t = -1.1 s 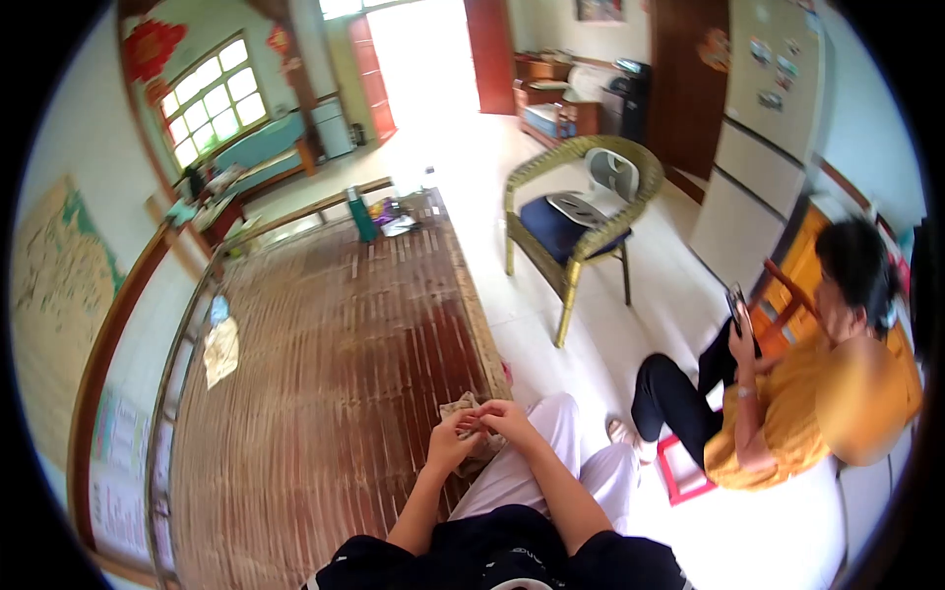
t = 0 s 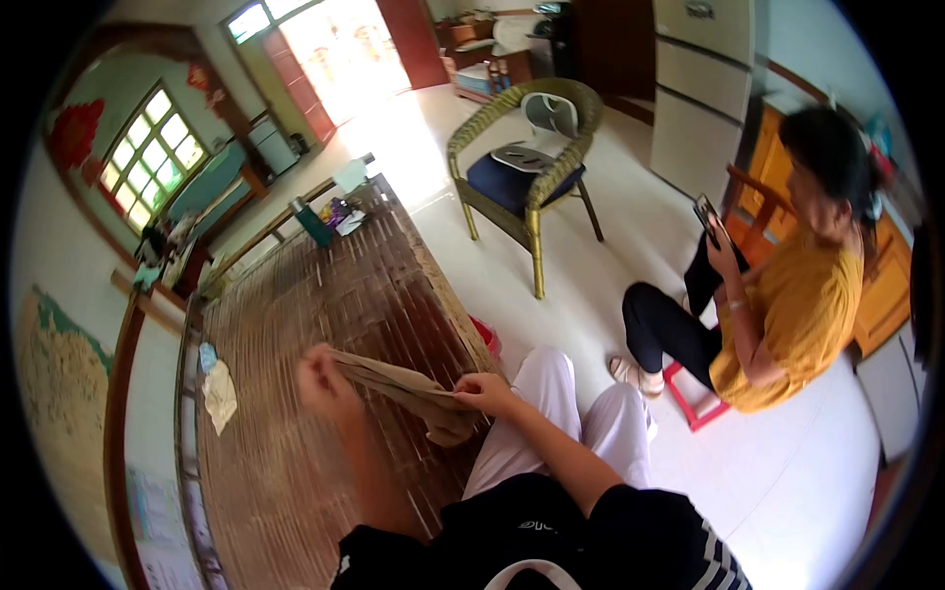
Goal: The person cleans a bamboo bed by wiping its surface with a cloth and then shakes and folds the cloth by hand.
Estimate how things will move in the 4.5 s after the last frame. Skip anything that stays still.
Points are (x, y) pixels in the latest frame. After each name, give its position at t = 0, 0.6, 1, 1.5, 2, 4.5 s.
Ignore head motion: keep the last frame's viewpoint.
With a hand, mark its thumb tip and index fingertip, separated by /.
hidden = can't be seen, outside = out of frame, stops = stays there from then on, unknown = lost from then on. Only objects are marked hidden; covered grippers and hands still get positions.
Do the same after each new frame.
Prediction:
tan cleaning cloth: (413, 392) (391, 418) (440, 388) (485, 421) (470, 327) (519, 90)
left hand: (320, 359)/(320, 352) (442, 379)/(449, 375) (470, 400)/(474, 403) (469, 406)/(470, 400) (428, 283)/(401, 245) outside
right hand: (458, 397)/(456, 390) (453, 420)/(459, 417) (484, 359)/(473, 363) (486, 376)/(464, 376) (544, 382)/(533, 368) (599, 388)/(589, 389)

